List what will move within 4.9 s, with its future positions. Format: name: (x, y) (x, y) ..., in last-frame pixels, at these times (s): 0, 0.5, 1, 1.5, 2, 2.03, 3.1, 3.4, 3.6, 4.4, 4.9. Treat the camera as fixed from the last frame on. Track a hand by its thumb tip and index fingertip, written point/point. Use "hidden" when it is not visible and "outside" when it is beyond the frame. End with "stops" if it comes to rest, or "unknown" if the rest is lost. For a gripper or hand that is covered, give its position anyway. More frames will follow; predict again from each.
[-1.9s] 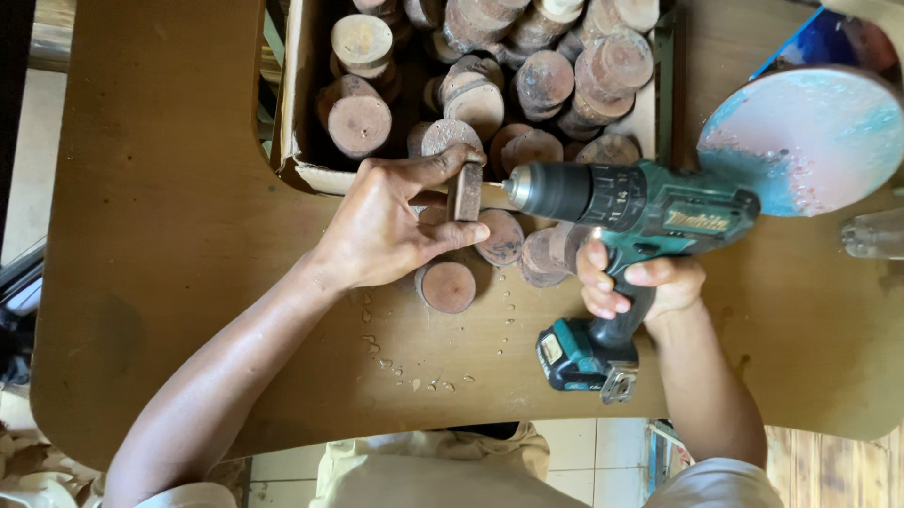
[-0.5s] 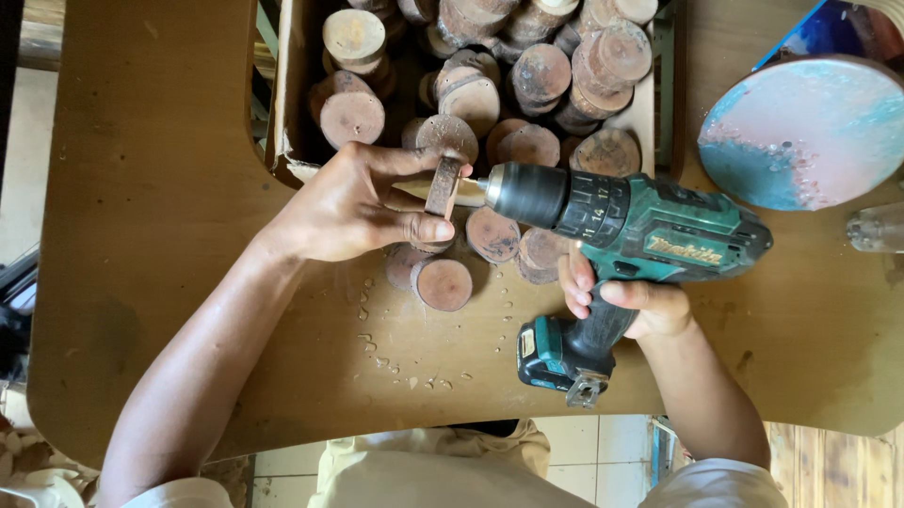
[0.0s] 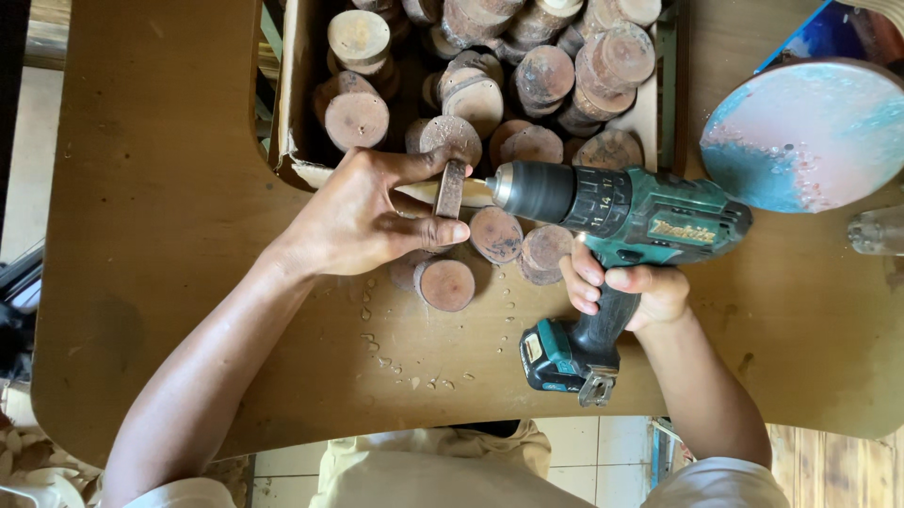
teal and black Makita cordless drill: (633, 214) (631, 212) (634, 214) (645, 220) (650, 222) (650, 221) (629, 215) (628, 216) (629, 215) (635, 223) (638, 224)
round wooden disc with bark edge: (451, 192) (452, 193) (454, 195) (458, 196) (462, 200) (462, 200) (450, 210) stops
left hand: (463, 243)/(470, 176) (468, 241)/(473, 182) (473, 249)/(473, 174) (470, 249)/(481, 168) (469, 252)/(489, 192) (470, 250)/(489, 195) (457, 253)/(460, 177) (451, 255)/(459, 176) (457, 249)/(457, 174) (464, 259)/(472, 175) (464, 261)/(471, 180)
right hand: (617, 280)/(591, 265) (616, 278)/(594, 264) (618, 280)/(599, 271) (628, 285)/(606, 278) (630, 288)/(605, 275) (629, 287)/(607, 277) (622, 279)/(585, 258) (620, 279)/(582, 258) (620, 279)/(592, 267) stops

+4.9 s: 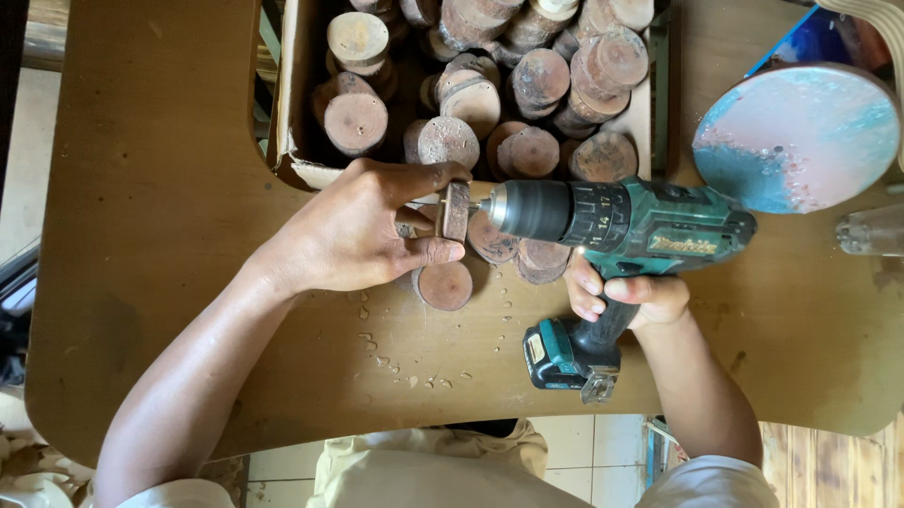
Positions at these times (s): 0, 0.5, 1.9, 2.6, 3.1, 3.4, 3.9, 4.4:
teal and black Makita cordless drill: (633, 223) (634, 224) (669, 215) (686, 193) (696, 173) (684, 159) (675, 165) (750, 155)
round wooden disc with bark edge: (453, 212) (454, 209) (419, 209) (333, 108) (333, 21) (408, 8) hidden hidden
left hand: (463, 259)/(470, 179) (463, 256)/(470, 179) (441, 246)/(430, 171) (338, 72)/(340, 74) (371, 73)/outside (437, 57)/(414, 35) (408, 66)/(437, 12) (438, 85)/(461, 6)
right hand: (618, 288)/(583, 261) (619, 288)/(584, 257) (645, 279)/(611, 259) (658, 260)/(624, 227) (668, 235)/(638, 212) (662, 221)/(632, 191) (656, 224)/(625, 195) (728, 219)/(688, 197)

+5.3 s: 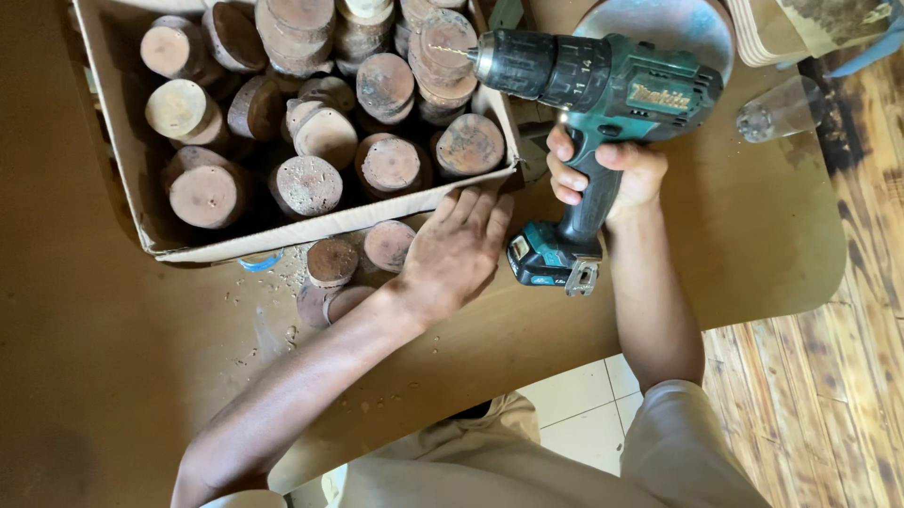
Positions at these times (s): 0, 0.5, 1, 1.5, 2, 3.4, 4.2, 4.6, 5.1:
teal and black Makita cordless drill: (614, 87) (577, 117) (489, 192) (483, 203) (508, 192) (505, 206) (494, 199) stops
round wooden disc with bark edge: (425, 221) (370, 211) (328, 212) (318, 222) (304, 192) (291, 201) (282, 217) stops
left hand: (492, 256)/(504, 204) (361, 245)/(368, 154) (341, 221)/(329, 177) (338, 240)/(312, 175) (267, 219)/(291, 160) (306, 231)/(302, 211) (281, 249)/(285, 172) (294, 263)/(290, 183) (294, 263)/(289, 182)
right hand: (610, 156)/(566, 143) (571, 190)/(531, 174) (488, 263)/(451, 241) (488, 274)/(432, 245) (508, 273)/(453, 228) (498, 282)/(450, 257) (509, 277)/(455, 259) (513, 276)/(465, 258) (510, 279)/(463, 261)

